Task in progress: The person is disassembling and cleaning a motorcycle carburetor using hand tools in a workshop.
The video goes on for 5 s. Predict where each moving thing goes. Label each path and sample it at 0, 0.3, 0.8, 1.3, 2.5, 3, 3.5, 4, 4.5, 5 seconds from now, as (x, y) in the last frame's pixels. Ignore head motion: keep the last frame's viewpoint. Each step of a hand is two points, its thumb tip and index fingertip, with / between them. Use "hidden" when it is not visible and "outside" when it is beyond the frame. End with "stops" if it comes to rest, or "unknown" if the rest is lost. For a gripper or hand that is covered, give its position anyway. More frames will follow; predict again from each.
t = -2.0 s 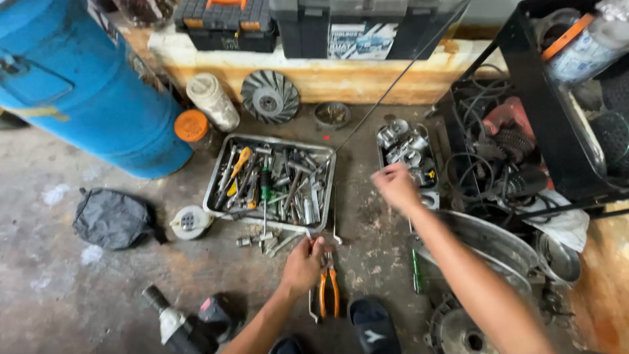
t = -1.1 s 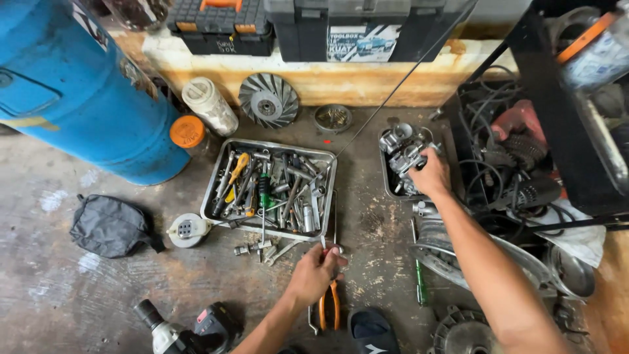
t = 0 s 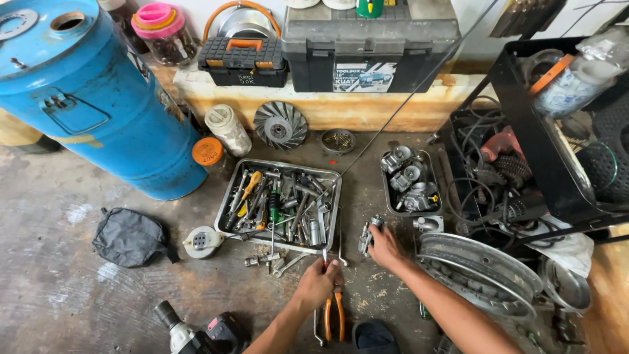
silver metal carburetor: (370, 235) (369, 236) (348, 240) (337, 248) (317, 256) (323, 265) (322, 272) (310, 255) (311, 256) (311, 263)
small short-bladed hand tool: (325, 260) (324, 262) (306, 258) (307, 267) hidden hidden (348, 230) (372, 255) (361, 257) (381, 212)
left hand: (335, 262)/(342, 270) (334, 268)/(339, 273) (314, 261)/(321, 263) (317, 259)/(319, 273) (322, 283)/(304, 251) (334, 289)/(313, 254) (326, 279)/(309, 264) (300, 251)/(318, 252) (310, 259)/(296, 251) (310, 265)/(299, 263)
right hand: (372, 246)/(370, 229) (372, 247)/(368, 229) (362, 255)/(356, 234) (349, 264)/(348, 243) (311, 271)/(317, 268) (327, 266)/(323, 273) (367, 230)/(370, 233) (372, 233)/(367, 241) (358, 256)/(349, 249) (376, 216)/(377, 204)

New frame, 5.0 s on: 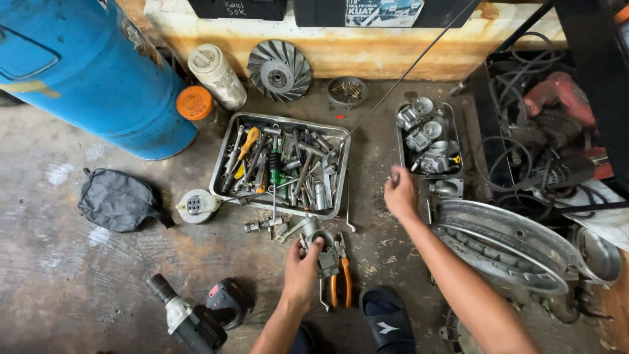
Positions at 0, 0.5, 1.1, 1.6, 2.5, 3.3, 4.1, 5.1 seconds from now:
silver metal carburetor: (320, 246) (321, 243) (303, 245) (272, 244) (325, 248) (325, 353) (328, 341) (325, 341)
long green-handled screwdriver: (275, 178) (275, 178) (275, 178) (275, 178) hidden outside outside outside
left hand: (319, 243)/(305, 238) (321, 240)/(302, 236) (303, 244)/(293, 240) (266, 247)/(260, 238) (334, 267)/(296, 226) (291, 349)/(325, 323) (293, 333)/(320, 303) (285, 327)/(323, 310)
right hand: (389, 183)/(391, 170) (402, 187)/(403, 167) (386, 186)/(386, 169) (296, 210)/(279, 204) (402, 255)/(395, 247) outside outside outside

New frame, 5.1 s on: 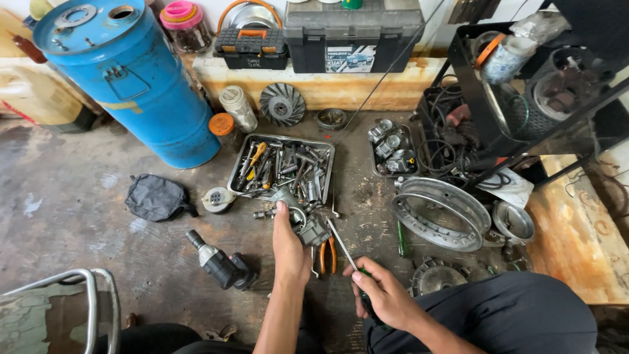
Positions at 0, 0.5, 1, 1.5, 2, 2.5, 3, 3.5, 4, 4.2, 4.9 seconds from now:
long green-handled screwdriver: (358, 272) (354, 279) (355, 278) (359, 288) (351, 287) (351, 279) stops
right hand: (356, 274)/(345, 278) (355, 282)/(343, 286) (354, 282)/(344, 287) (362, 279)/(345, 293) (349, 286)/(337, 289) (348, 290)/(347, 271) (345, 288)/(336, 269) (346, 289)/(338, 270) (344, 291)/(338, 271) (345, 290)/(343, 268) (350, 288)/(340, 271)

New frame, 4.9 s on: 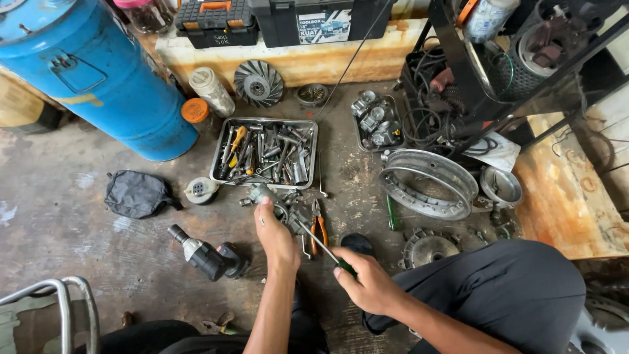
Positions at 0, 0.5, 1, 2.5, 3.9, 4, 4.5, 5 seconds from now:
long green-handled screwdriver: (340, 263) (337, 262) (331, 262) (343, 247) (346, 256) (345, 255) (344, 258) (350, 255)
left hand: (264, 202)/(277, 196) (262, 204)/(272, 195) (257, 203)/(263, 195) (255, 199)/(270, 191) (260, 202)/(279, 201) stops
right hand: (339, 272)/(329, 255) (333, 275)/(329, 250) (331, 275)/(324, 256) (346, 255)/(344, 250) (337, 266)/(340, 257) (337, 265)/(344, 252) (342, 261)/(338, 268) (350, 268)/(342, 245)

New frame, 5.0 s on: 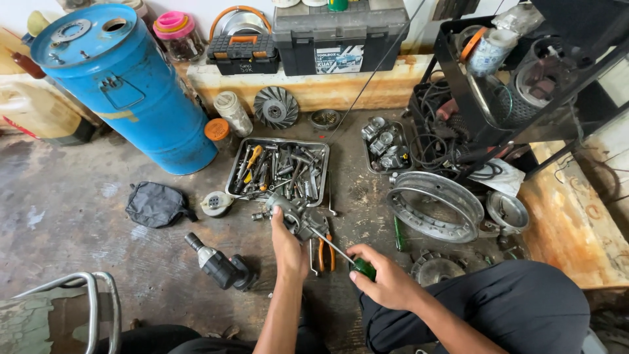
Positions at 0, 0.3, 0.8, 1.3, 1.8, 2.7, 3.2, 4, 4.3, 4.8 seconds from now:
silver metal carburetor: (295, 217) (296, 214) (285, 207) (293, 208) (295, 209) (294, 212) (302, 213) stops
left hand: (275, 211)/(295, 211) (283, 209)/(293, 205) (280, 211)/(269, 210) (288, 213)/(286, 198) (290, 212)/(288, 198) (288, 215)/(288, 207) (299, 216)/(289, 202) (297, 213)/(282, 200) (294, 215)/(280, 201) (301, 215)/(283, 205)
right hand: (356, 276)/(349, 254) (360, 276)/(347, 256) (353, 267)/(352, 251) (372, 263)/(364, 257) (367, 269)/(367, 257) (376, 267)/(371, 252) (365, 275)/(367, 258) (357, 277)/(358, 269) (355, 279)/(363, 269) (352, 280)/(348, 256)

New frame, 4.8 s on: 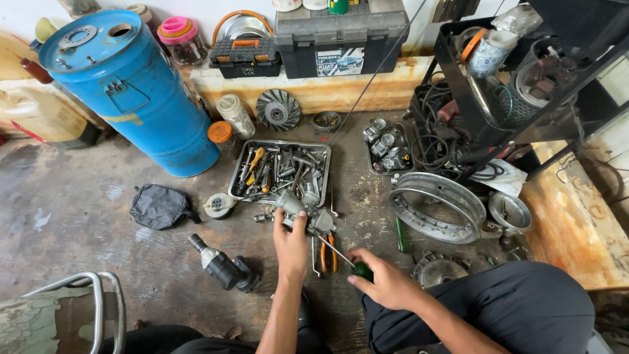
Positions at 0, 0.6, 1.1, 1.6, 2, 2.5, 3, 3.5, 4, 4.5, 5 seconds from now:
silver metal carburetor: (304, 213) (314, 216) (316, 216) (316, 215) (316, 217) (321, 198) (307, 192) (305, 201) stops
long green-handled screwdriver: (357, 267) (354, 272) (354, 271) (351, 276) (353, 274) (349, 274) (342, 261) (338, 269) stops
left hand: (302, 216)/(285, 206) (312, 221)/(306, 208) (314, 220)/(312, 210) (316, 220)/(307, 207) (315, 221)/(303, 207) (320, 203)/(310, 185) (299, 197)/(288, 177) (297, 203)/(291, 186) stops
right hand: (353, 280)/(349, 256) (354, 268)/(351, 276) (353, 268)/(352, 279) (350, 274)/(343, 283) (349, 274)/(349, 283) (344, 268)/(342, 281) (334, 258)/(337, 262) (333, 267)/(334, 270) (331, 269)/(325, 277) (330, 267)/(331, 273) (332, 268)/(331, 274)

